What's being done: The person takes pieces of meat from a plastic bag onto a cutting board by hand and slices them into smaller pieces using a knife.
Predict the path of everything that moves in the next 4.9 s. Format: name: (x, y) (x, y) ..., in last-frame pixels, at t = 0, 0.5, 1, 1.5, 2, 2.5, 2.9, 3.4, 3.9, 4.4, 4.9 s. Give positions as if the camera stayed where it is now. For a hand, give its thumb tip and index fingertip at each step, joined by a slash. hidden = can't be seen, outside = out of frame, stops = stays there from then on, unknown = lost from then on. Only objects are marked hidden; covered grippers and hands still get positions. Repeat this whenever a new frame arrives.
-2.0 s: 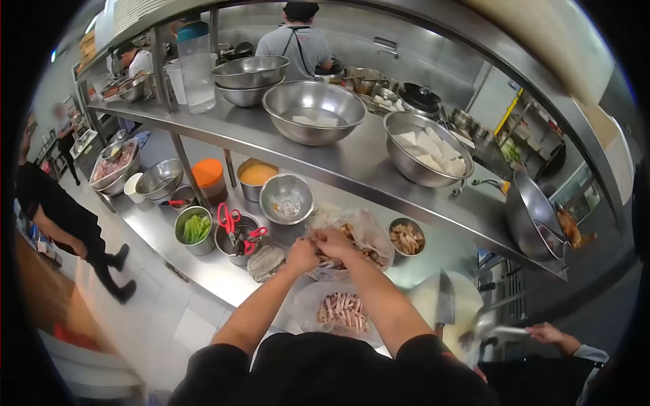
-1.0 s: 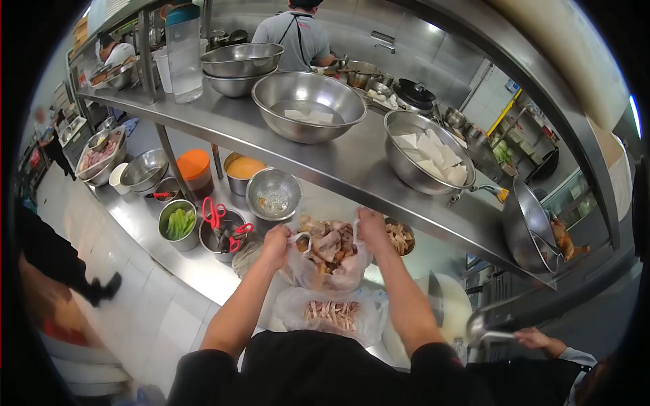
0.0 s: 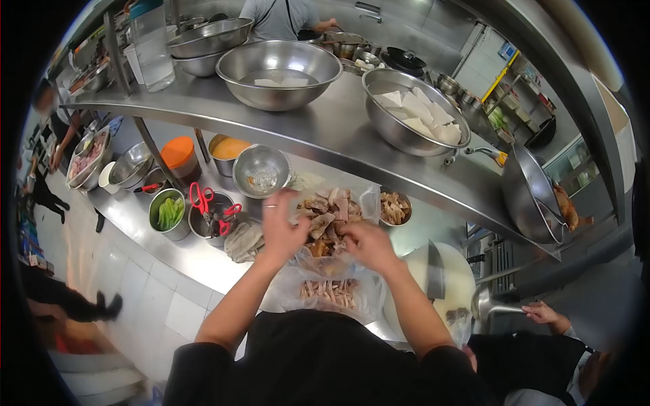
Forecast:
left hand: (302, 210)/(301, 195) (303, 263)/(297, 249) (281, 259)/(281, 248) (263, 281)/(264, 267) (263, 282)/(264, 269) (263, 286)/(264, 272) (262, 286)/(263, 272) (262, 288)/(262, 273) (264, 285)/(261, 269) (263, 289)/(259, 273) (262, 288)/(256, 273)
right hand: (349, 238)/(346, 230) (348, 275)/(347, 265) (365, 332)/(364, 323) (343, 356)/(342, 349) outside outside outside outside outside outside (457, 361)/(458, 354)

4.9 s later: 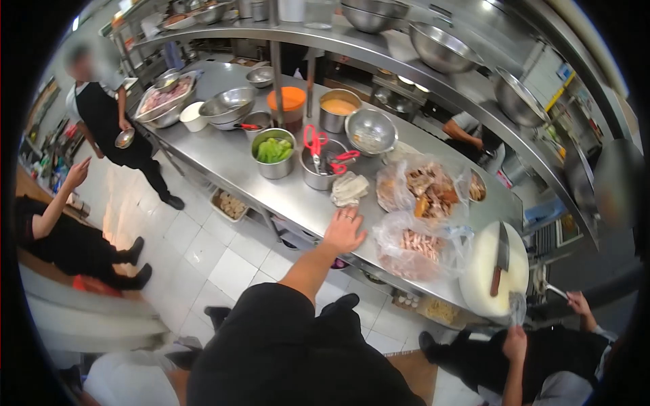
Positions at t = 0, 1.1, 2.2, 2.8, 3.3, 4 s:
right hand: (510, 334)/(512, 328) (516, 329)/(513, 321) (384, 334)/(387, 339) (353, 405)/(373, 389) outside/(437, 396) (459, 399)/(473, 404)

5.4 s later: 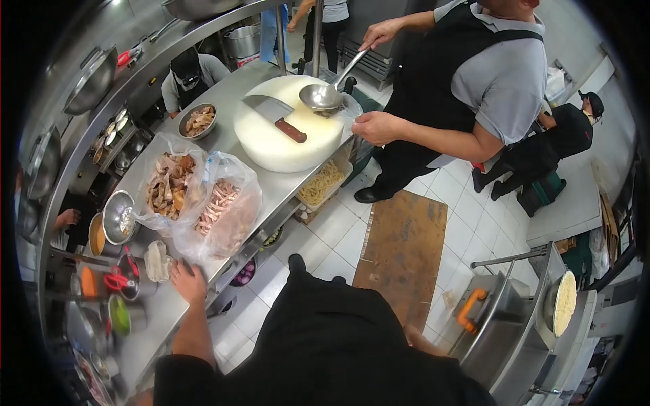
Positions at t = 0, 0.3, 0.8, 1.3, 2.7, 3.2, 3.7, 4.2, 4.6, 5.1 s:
right hand: (396, 334)/(401, 331) (390, 317)/(393, 317) unknown

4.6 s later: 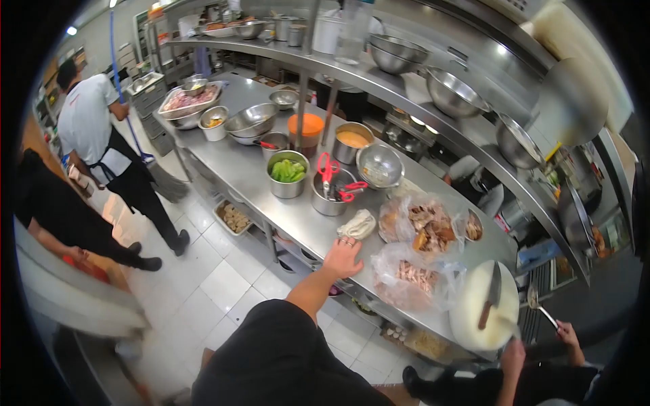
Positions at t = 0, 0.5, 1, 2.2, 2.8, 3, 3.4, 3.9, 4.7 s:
right hand: (501, 350)/(502, 346) (360, 404)/outside outside (353, 405)/(351, 405) outside outside outside outside outside

